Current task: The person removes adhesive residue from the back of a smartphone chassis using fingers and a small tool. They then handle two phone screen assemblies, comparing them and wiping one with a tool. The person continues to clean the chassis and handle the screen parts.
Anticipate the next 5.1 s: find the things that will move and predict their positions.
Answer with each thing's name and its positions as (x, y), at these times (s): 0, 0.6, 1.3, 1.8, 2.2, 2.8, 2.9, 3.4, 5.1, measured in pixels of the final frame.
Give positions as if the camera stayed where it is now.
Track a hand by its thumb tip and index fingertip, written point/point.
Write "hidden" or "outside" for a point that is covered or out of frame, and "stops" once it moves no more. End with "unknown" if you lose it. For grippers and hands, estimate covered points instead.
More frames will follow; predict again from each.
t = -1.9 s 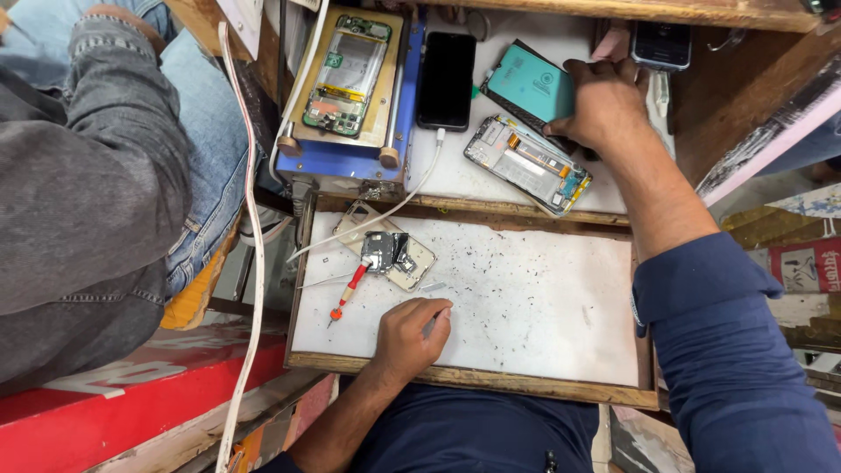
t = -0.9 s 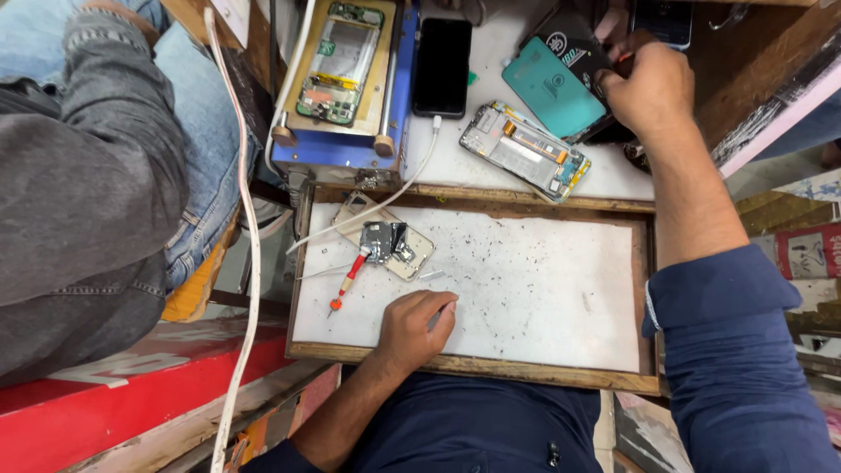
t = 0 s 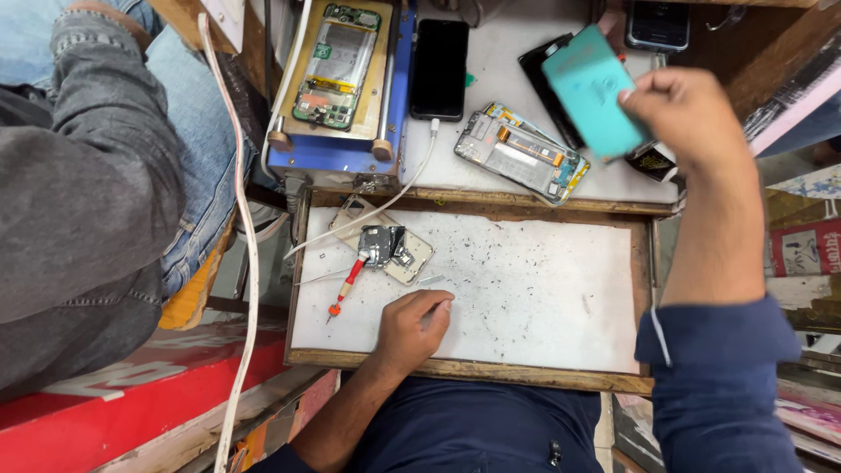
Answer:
teal-backed phone screen with printed front film: (595, 92) (464, 263) (439, 305) (458, 315) (465, 316) (458, 296) (444, 291) (429, 279) (424, 278)
silver phone frame with orange flex cable: (520, 155) (520, 155) (520, 155) (520, 155) (520, 155) (520, 155) (520, 155) (517, 151) (539, 113)
left hand: (446, 304)/(448, 295) (449, 275)/(454, 253) (447, 297)/(490, 286) (462, 304)/(477, 325) (462, 319)/(509, 307) (416, 282)/(481, 288) (409, 282)/(467, 281) (400, 272)/(452, 273) (406, 280)/(446, 271)
right hand: (610, 99)/(610, 100) (493, 291)/(487, 279) (515, 295)/(505, 288) (492, 277)/(487, 280) (497, 276)/(497, 286) (492, 266)/(490, 272) (489, 255)/(487, 249) (524, 193)/(548, 156) unknown

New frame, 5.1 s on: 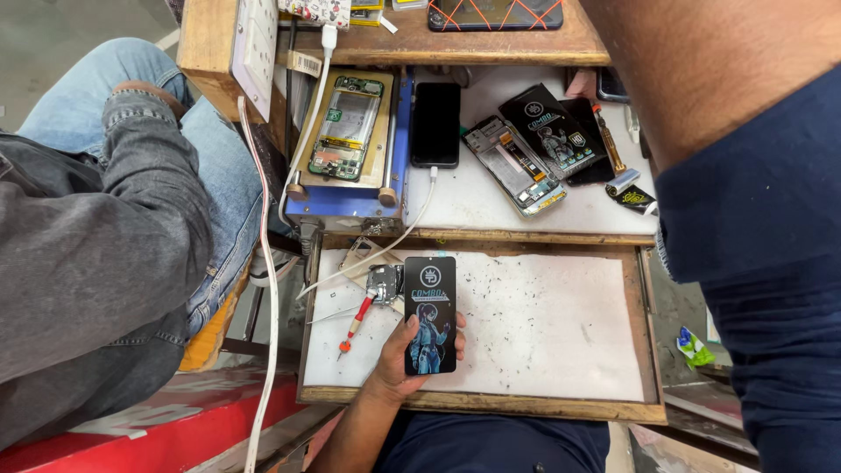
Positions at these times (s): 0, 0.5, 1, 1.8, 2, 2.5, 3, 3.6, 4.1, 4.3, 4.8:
teal-backed phone screen with printed front film: (430, 314) (423, 314) (426, 317) (458, 298) (449, 281) (451, 294) (430, 301) (461, 317) (461, 310) (462, 302) (471, 294)
copper-backed phone screen: hidden hidden (503, 91) (522, 253) (511, 250) (511, 296) (519, 281) (525, 303) (511, 312) stops
left hand: (413, 317)/(450, 307) (405, 319)/(443, 307) (410, 323)/(447, 309) (459, 300)/(473, 290) (448, 279)/(461, 271) (448, 292)/(452, 276) (390, 276)/(463, 270) (451, 287)/(469, 277) (454, 285)/(460, 274) (456, 279)/(447, 253) (467, 276)/(447, 238)

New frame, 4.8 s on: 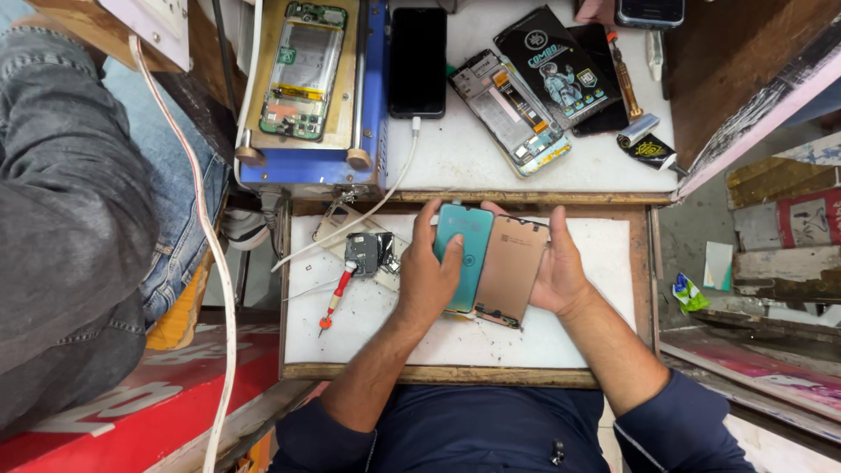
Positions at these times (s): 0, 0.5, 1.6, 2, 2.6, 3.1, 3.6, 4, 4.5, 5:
teal-backed phone screen with printed front film: (463, 256) (463, 261) (460, 262) (462, 260) (464, 252) (462, 256) (454, 243) (457, 236) stops
copper-backed phone screen: (510, 269) (515, 277) (512, 277) (513, 274) (512, 275) (513, 251) (495, 259) (503, 258) stops
red and cream precision screwdriver: (336, 297) (336, 297) (386, 339) (258, 373) (433, 295) (499, 283) (471, 268) (494, 261) (491, 256) (489, 249)
left hand: (459, 238)/(437, 197) (413, 269)/(401, 249) (397, 337)/(403, 320) (381, 301)/(342, 322) (469, 320)/(471, 311) (516, 305)/(511, 301) (488, 306)/(477, 264) (496, 274)/(494, 251) (493, 266)/(492, 242) (492, 267)/(494, 241)
right hand: (563, 202)/(485, 206) (556, 201)/(481, 205) (551, 201)/(477, 208) (552, 197)/(480, 205) (553, 198)/(481, 204) (559, 203)/(489, 200) (512, 230)/(487, 206) stops

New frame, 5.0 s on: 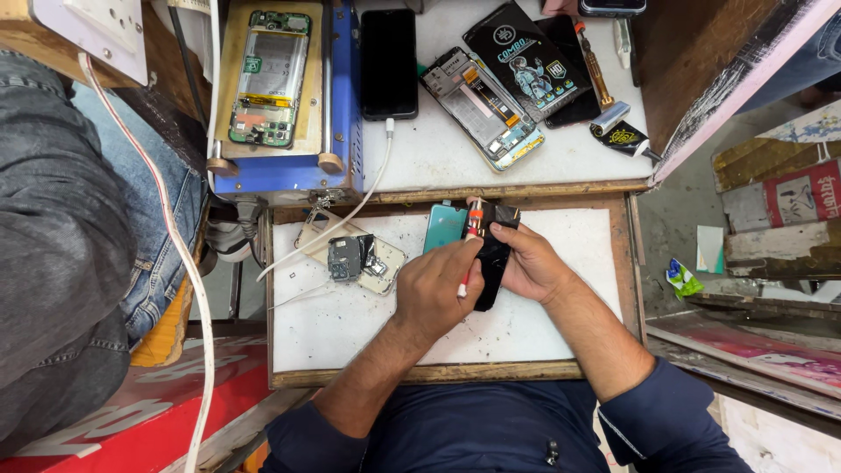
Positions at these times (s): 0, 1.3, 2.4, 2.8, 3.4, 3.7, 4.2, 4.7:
teal-backed phone screen with printed front film: (444, 231) (439, 250) (443, 259) (444, 249) (448, 254) (444, 237) stops
copper-backed phone screen: (493, 255) (528, 270) (493, 269) (493, 270) (491, 271) (493, 270) (500, 269) (501, 269)
red and cream precision screwdriver: (470, 246) (395, 253) (388, 236) (442, 266) (436, 247) (451, 254) (471, 252) (471, 253)
left hand: (477, 263)/(477, 238) (425, 275)/(422, 268) (417, 255)/(411, 236) (447, 279)/(444, 255) (439, 248)/(433, 239) (452, 259)/(448, 249) (476, 258)/(471, 247) (475, 262)/(470, 248)
right hand: (495, 225)/(470, 205) (573, 206)/(507, 186) (508, 236)/(476, 199) (508, 242)/(481, 199) (508, 242)/(481, 199) (523, 212)/(482, 193) (545, 194)/(482, 189) (547, 196)/(483, 191)

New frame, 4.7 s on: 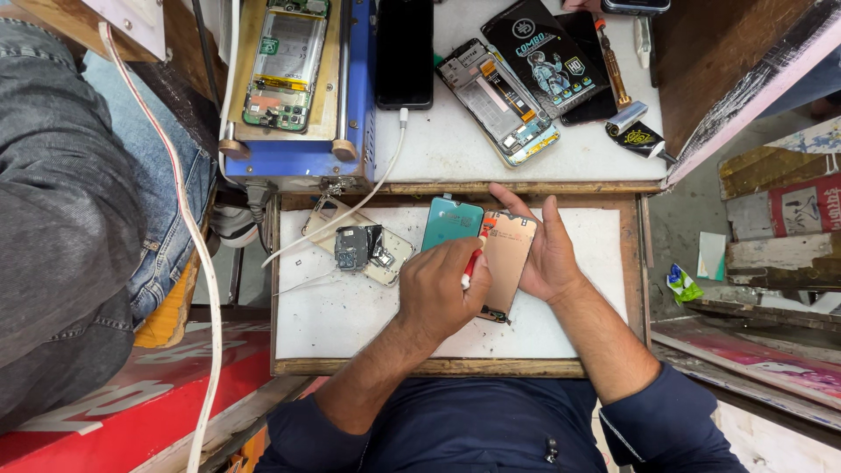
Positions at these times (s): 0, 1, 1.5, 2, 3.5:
teal-backed phone screen with printed front film: (449, 226) (449, 247) (448, 245) (450, 259) (486, 125)
copper-backed phone screen: (506, 265) (500, 268) (498, 268) (497, 270) (501, 293)
red and cream precision screwdriver: (478, 248) (476, 278) (459, 278) (398, 229) (501, 127)
left hand: (483, 257)/(478, 243) (467, 305)/(481, 292) (453, 304)/(467, 292) (434, 273)/(417, 234) (491, 154)/(497, 140)
right hand: (556, 194)/(492, 187) (528, 211)/(490, 196) (513, 223)/(487, 195) (508, 238)/(487, 199) (495, 248)/(492, 246)

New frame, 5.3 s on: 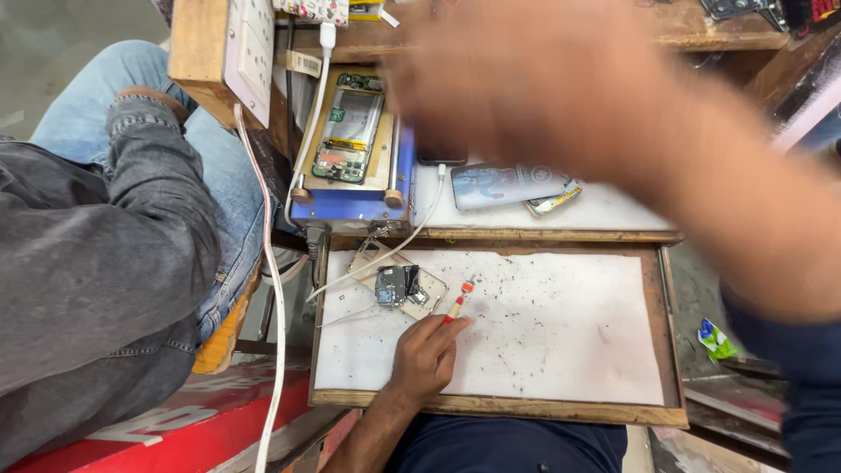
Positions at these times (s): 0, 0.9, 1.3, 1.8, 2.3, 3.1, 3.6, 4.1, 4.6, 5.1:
red and cream precision screwdriver: (456, 307) (637, 249) (610, 266) stops
dark phone chassis with green circuit boards: (348, 127) (348, 127) (355, 107) (489, 273) (491, 345) (502, 359) (497, 346) (493, 334) (492, 325) (492, 321)
left hand: (450, 339)/(466, 319) (372, 214)/(356, 188) (377, 141)/(345, 118) (463, 283)/(469, 259) (439, 339)/(494, 320) (463, 383)/(500, 350) (456, 364)/(496, 338) (455, 348)/(494, 324) (457, 336)/(489, 317) (458, 334)/(487, 310)

